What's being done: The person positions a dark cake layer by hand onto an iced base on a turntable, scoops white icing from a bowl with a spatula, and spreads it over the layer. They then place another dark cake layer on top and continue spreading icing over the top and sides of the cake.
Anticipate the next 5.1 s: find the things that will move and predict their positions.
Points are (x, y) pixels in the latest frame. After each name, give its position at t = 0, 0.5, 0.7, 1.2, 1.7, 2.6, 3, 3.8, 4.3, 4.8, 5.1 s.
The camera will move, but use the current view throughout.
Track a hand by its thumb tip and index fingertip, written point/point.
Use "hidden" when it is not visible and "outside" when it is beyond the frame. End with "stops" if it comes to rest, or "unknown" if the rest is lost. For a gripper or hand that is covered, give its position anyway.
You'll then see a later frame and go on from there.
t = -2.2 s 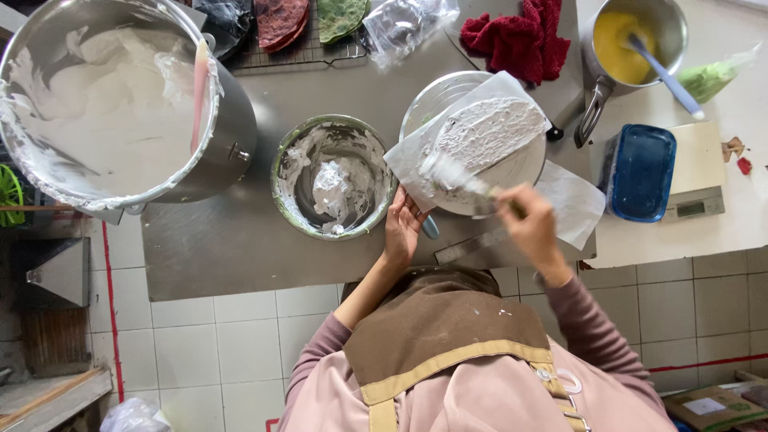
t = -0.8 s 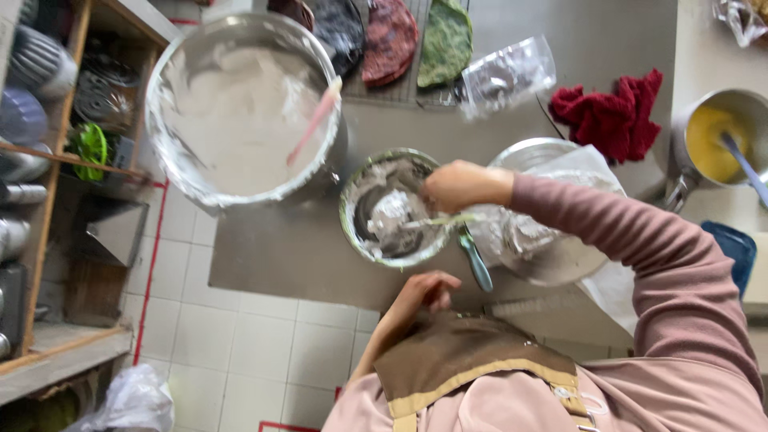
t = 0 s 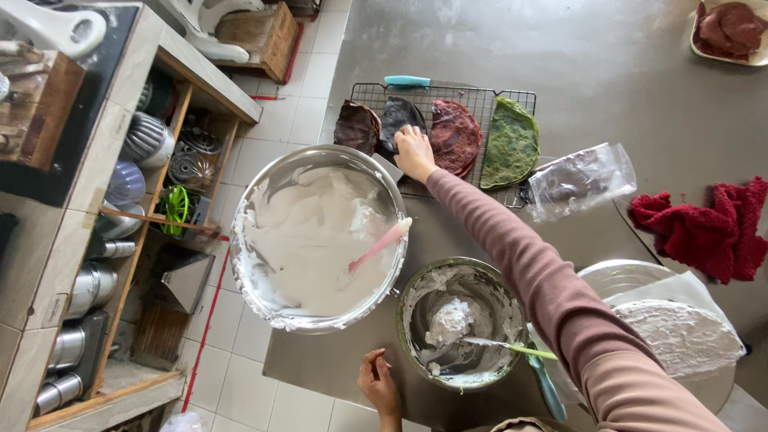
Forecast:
dark half-round cake layer: (401, 122) (432, 87) (481, 102) (569, 289) (593, 322) (630, 255) outside outside outside (758, 372) (742, 360)
dark half-round cake layer: hidden hidden hidden hidden hidden (508, 231) (455, 143) (443, 164) stops
left hand: (379, 353)/(381, 347) (383, 362)/(387, 354) (381, 366)/(384, 357) (534, 285)/(527, 245) (554, 299)/(569, 285) (503, 244)/(524, 237) (453, 148)/(472, 136) (710, 333)/(714, 321) (720, 346)/(718, 332) (681, 361)/(684, 349) (656, 363)/(666, 357)
right hand: (396, 156)/(398, 143) (429, 63)/(430, 59) (466, 69)/(472, 63) (550, 277)/(558, 255) (580, 294)/(577, 286) (700, 235)/(684, 230) outside outside outside outside outside

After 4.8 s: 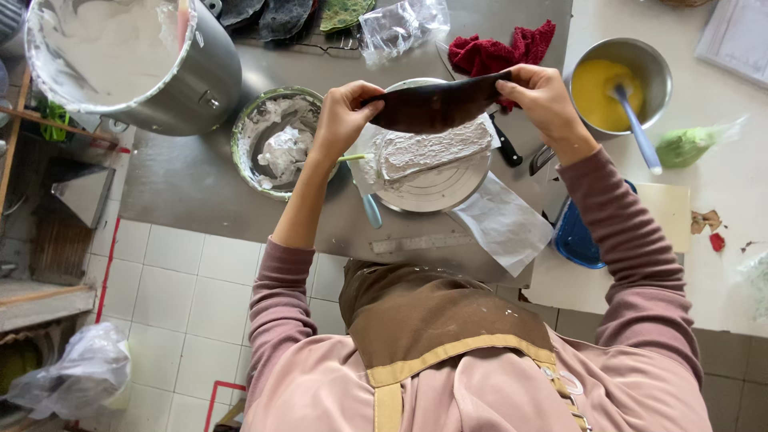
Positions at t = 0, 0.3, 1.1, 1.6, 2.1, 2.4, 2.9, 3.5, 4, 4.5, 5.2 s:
green-handled icing spatula: (346, 158) (346, 158) (346, 158) (346, 158) (346, 158) (346, 158) (346, 158) (314, 175) (330, 167) (314, 227) (320, 159)
dark half-round cake layer: (437, 106) (440, 108) (445, 133) (447, 135) (444, 125) (442, 126) (433, 137) (418, 132) stops
small metal icing bowl: (283, 143) (283, 143) (283, 143) (283, 143) (283, 143) (283, 143) (283, 143) (284, 158) (264, 175) (270, 177) (272, 198)
left hand: (385, 106)/(388, 96) (386, 122)/(389, 114) (394, 167)/(400, 162) (401, 183)/(400, 169) (439, 142)/(432, 108) (436, 140)/(419, 109) (285, 184)/(259, 183) (256, 206)/(258, 201) (234, 219)/(242, 219) (236, 219)/(246, 223) (220, 198)/(222, 210)
right hand: (499, 85)/(495, 79) (494, 97)/(489, 89) (499, 150)/(494, 143) (501, 163)/(497, 151) (438, 160)/(450, 124) (441, 159)/(452, 124) (390, 175)/(386, 143) (337, 178)/(332, 171) (353, 173)/(341, 160) (330, 221)/(323, 219) (337, 165)/(329, 155)

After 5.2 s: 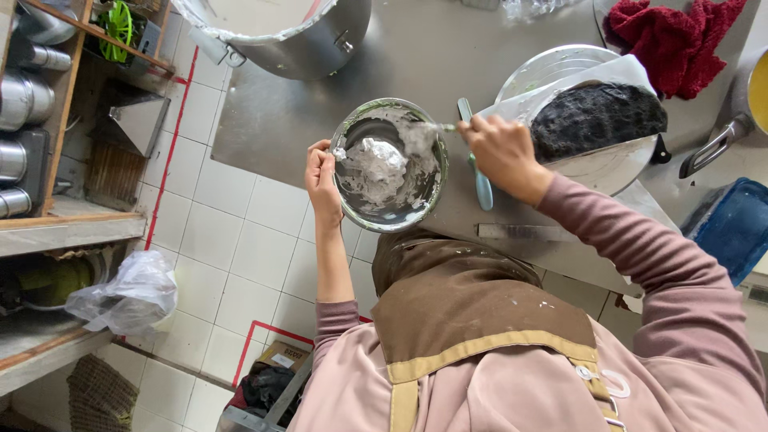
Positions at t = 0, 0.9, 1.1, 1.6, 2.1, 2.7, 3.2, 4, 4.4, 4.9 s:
green-handled icing spatula: (446, 127) (536, 159) (627, 131) (671, 129) (627, 149) (585, 163) (565, 181) (656, 145) (659, 143) (649, 143)
left hand: (329, 156)/(331, 169) (329, 171)/(322, 170) (450, 180)/(464, 182) (476, 163)/(497, 164) (473, 163)/(494, 164) stops
right hand: (469, 137)/(461, 125) (559, 185)/(547, 174) (638, 162)/(636, 154) (676, 161)/(676, 160) (640, 166)/(639, 164) (605, 187)/(609, 184) (586, 197)/(587, 197) (660, 169)/(659, 174) (655, 164)/(655, 175) (648, 170)/(649, 177)

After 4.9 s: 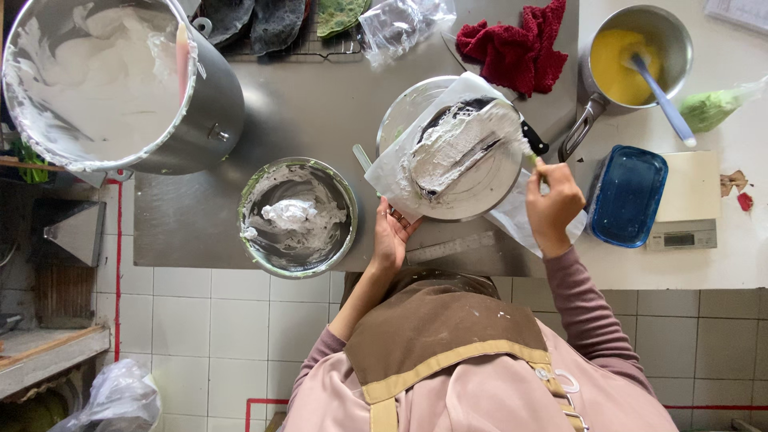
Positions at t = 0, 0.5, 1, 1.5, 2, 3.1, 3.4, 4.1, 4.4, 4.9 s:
green-handled icing spatula: (526, 146) (520, 161) (526, 148) (458, 186) (461, 179) (505, 133) (501, 138) (520, 124) (476, 138) (467, 177)
right hand: (532, 170)/(535, 176) (528, 177)/(529, 176) (538, 171)/(540, 174) (474, 194)/(476, 196) (484, 192)/(486, 194) (511, 147)/(514, 147) (505, 157)/(507, 160) (530, 144)/(532, 145) (488, 162)/(491, 162) (491, 188)/(489, 187)

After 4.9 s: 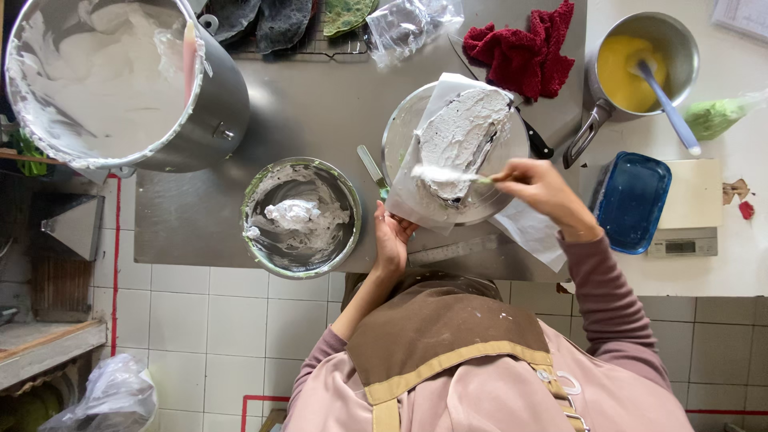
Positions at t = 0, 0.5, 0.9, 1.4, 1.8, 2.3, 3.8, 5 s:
green-handled icing spatula: (473, 178) (536, 131) (483, 159) (484, 188) (498, 189) (479, 192) (459, 195) (510, 156)
left hand: (376, 204)/(407, 195) (377, 204)/(401, 194) (388, 205)/(421, 202) (384, 205)/(417, 202) (385, 205)/(416, 201) (385, 204)/(416, 200) (379, 204)/(411, 196) (391, 206)/(427, 206)
right hand: (497, 189)/(495, 189) (545, 149)/(551, 150) (505, 170)/(509, 174) (504, 209)/(501, 205) (517, 191)/(519, 199) (507, 204)/(509, 202) (479, 203)/(483, 208) (520, 173)/(521, 175)

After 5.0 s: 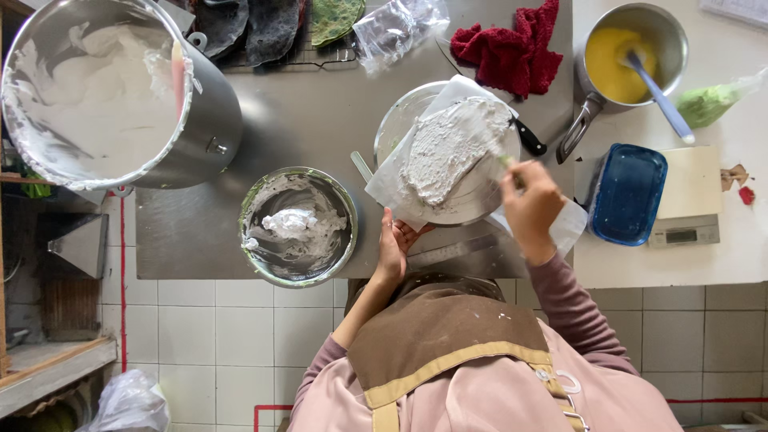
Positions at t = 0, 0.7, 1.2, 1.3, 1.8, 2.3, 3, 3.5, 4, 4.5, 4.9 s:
green-handled icing spatula: (500, 154) (491, 167) (547, 142) (542, 142) (510, 139) (516, 151) (444, 207) (356, 226) (360, 235) stops
dark half-round cake layer: (272, 31) (272, 31) (272, 31) (272, 31) (272, 31) (272, 31) (272, 31) (272, 31) (272, 31) (259, 17) (264, 13)
round metal cake turntable with iced base: (448, 154) (446, 154) (448, 154) (448, 153) (449, 153) (450, 151) (454, 150) (464, 147) stops
left hand: (385, 210)/(422, 208) (387, 212)/(421, 208) (386, 211)/(421, 207) (386, 211)/(420, 207) (384, 213)/(414, 206) (380, 212)/(409, 205) (378, 214)/(410, 210) (253, 261)/(263, 258) (215, 251)/(235, 233) (209, 250)/(227, 233) (204, 250)/(222, 234)
right hand: (512, 170)/(512, 172) (508, 188)/(509, 189) (553, 164)/(555, 166) (548, 162)/(550, 163) (511, 152)/(510, 154) (523, 165)/(526, 166) (465, 227)/(463, 220) (381, 233)/(370, 223) (349, 219)/(340, 204) (263, 67)/(248, 42) (255, 34)/(255, 29)

